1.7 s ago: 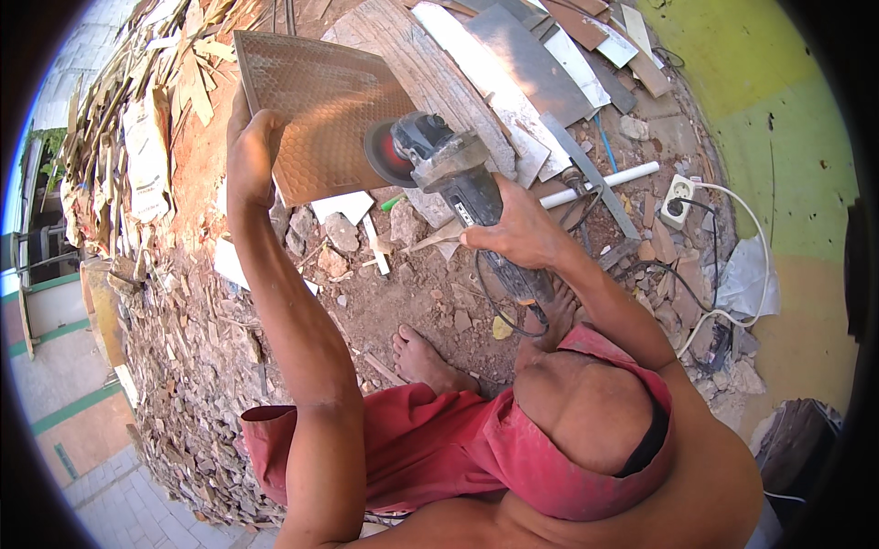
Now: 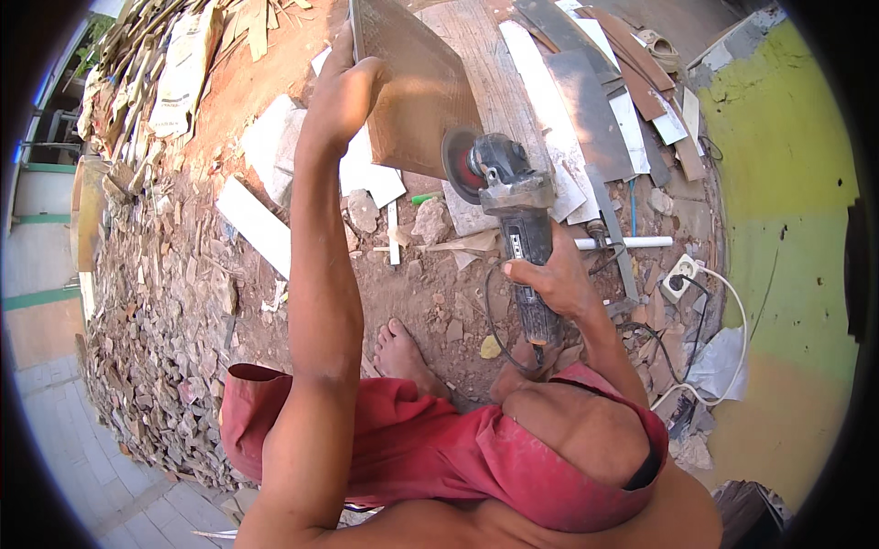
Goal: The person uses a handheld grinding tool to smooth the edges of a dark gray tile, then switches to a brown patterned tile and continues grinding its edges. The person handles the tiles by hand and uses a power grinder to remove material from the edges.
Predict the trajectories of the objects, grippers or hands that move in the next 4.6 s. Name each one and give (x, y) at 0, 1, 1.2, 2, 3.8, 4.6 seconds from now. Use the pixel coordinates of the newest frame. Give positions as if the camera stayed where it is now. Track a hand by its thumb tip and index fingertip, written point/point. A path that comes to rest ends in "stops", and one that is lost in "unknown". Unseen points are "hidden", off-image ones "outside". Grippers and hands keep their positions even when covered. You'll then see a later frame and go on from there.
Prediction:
square tile with brown patterned back and dark gray face: (412, 93) (411, 83) (409, 83) (409, 86) (404, 102) (463, 115)
corded angle grinder: (522, 224) (513, 218) (514, 218) (516, 213) (560, 202) (580, 218)
left hand: (377, 65)/(376, 24) (375, 59)/(383, 16) (375, 60)/(383, 18) (372, 63)/(381, 23) (350, 78)/(359, 87) (416, 134)/(428, 130)
right hand: (507, 265)/(520, 228) (501, 262)/(516, 222) (501, 260)/(517, 221) (501, 252)/(517, 215) (539, 246)/(557, 207) (568, 251)/(592, 215)

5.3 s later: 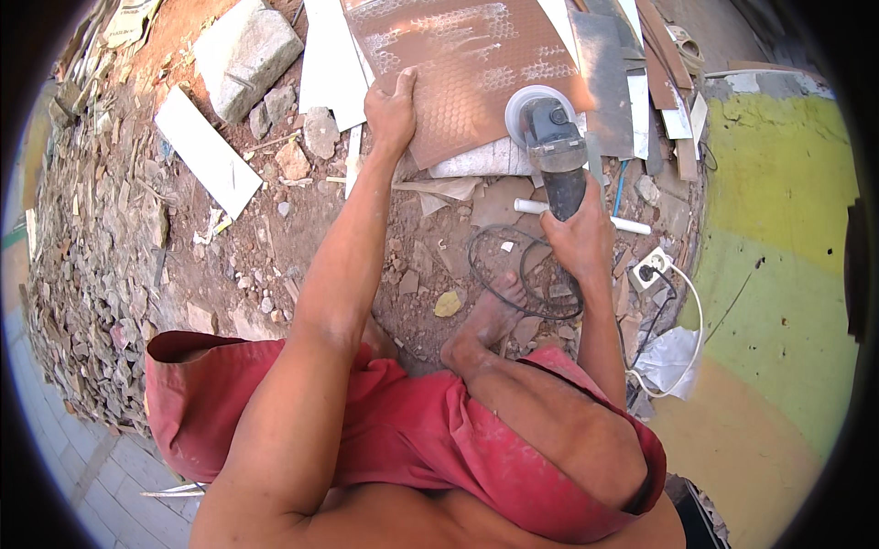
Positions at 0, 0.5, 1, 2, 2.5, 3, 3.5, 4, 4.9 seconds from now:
corded angle grinder: (563, 178) (551, 170) (554, 162) (533, 163) (541, 160) (562, 184) (555, 206) (557, 196) (559, 189)
right hand: (550, 212)/(584, 174) (544, 204)/(576, 162) (543, 200)/(575, 159) (529, 197)/(561, 153) (533, 198)/(564, 155) (549, 223)/(581, 181) (545, 246)/(579, 202) (545, 236)/(580, 193) (545, 228)/(580, 186)

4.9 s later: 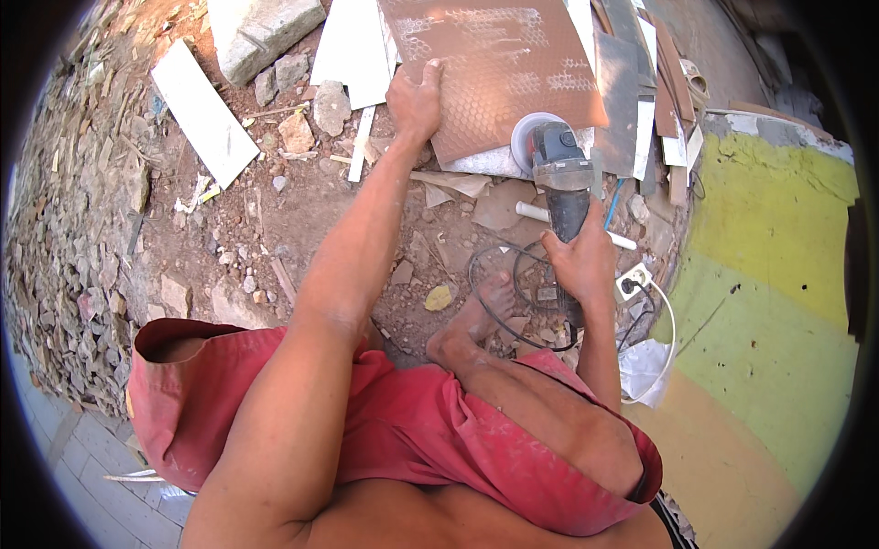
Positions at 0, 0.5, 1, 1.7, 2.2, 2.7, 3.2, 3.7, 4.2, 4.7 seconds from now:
corded angle grinder: (567, 200) (565, 194) (558, 193) (559, 192) (563, 188) (553, 182) (568, 178) (568, 177) (558, 175) (566, 178)
right hand: (550, 236)/(586, 200) (550, 231)/(586, 195) (548, 229)/(584, 192) (548, 227)/(585, 188) (549, 222)/(585, 183) (542, 216)/(581, 177) (552, 211)/(591, 174) stops

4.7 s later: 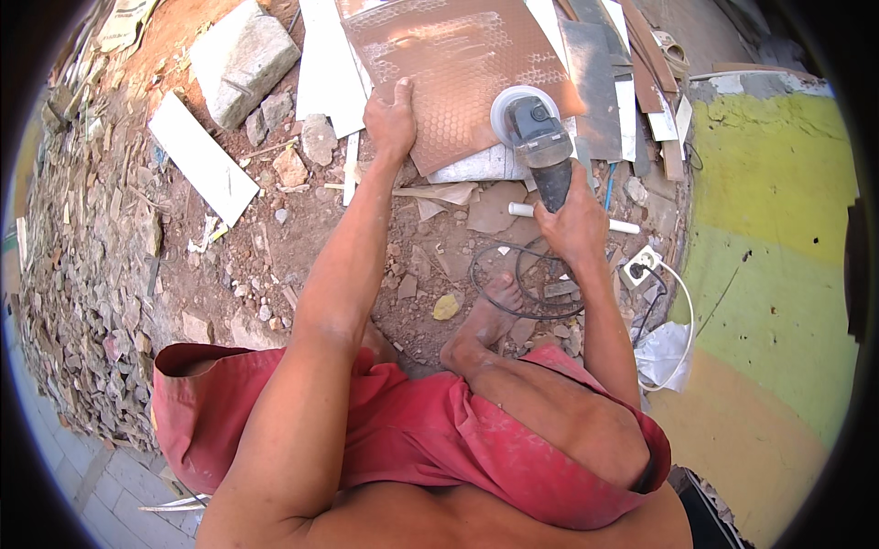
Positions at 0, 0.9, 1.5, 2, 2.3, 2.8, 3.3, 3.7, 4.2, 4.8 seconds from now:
corded angle grinder: (549, 170) (539, 167) (536, 167) (531, 177) (531, 176) (534, 179) (529, 178) (530, 170) (541, 168) (537, 169)
right hand: (542, 203)/(575, 161) (531, 204)/(562, 160) (529, 205)/(560, 160) (527, 212)/(559, 169) (526, 211)/(559, 168) (523, 215)/(559, 173) (523, 211)/(557, 172) (524, 204)/(558, 165) (530, 203)/(564, 163) (532, 204)/(566, 162)

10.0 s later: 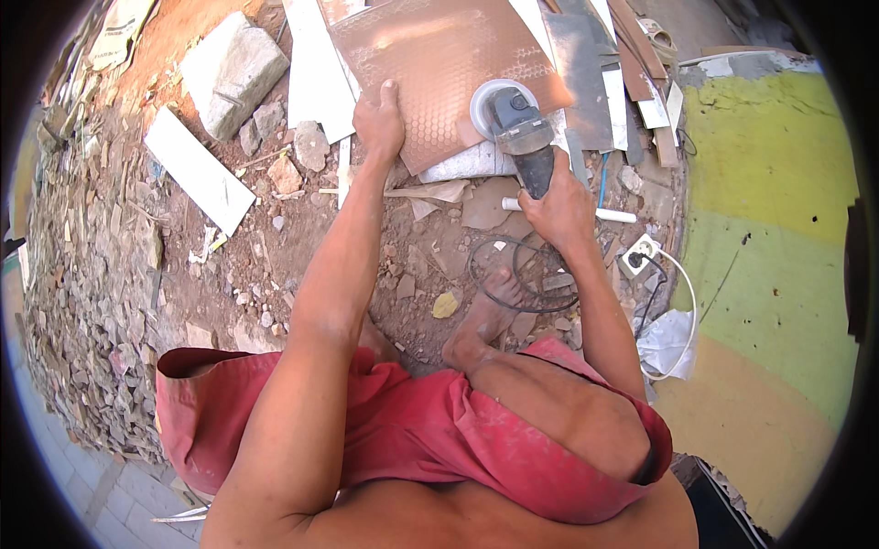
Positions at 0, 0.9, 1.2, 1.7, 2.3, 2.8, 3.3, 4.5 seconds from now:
square tile with brown patterned back and dark gray face: (444, 73) (445, 67) (444, 68) (447, 67) (524, 20) outside outside (511, 9)
corded angle grinder: (532, 159) (528, 157) (533, 156) (534, 149) (666, 197) (665, 193) (652, 194) (616, 185)
left hand: (390, 83)/(387, 87) (391, 78)/(387, 88) (392, 79)/(390, 88) (391, 79)/(391, 81) outside outside outside outside
right hand: (526, 194)/(555, 153) (526, 193)/(554, 149) (530, 190)/(559, 147) (526, 184)/(559, 145) (641, 199)/(657, 188) (644, 201)/(658, 188) (635, 198)/(648, 183) (592, 197)/(608, 174)

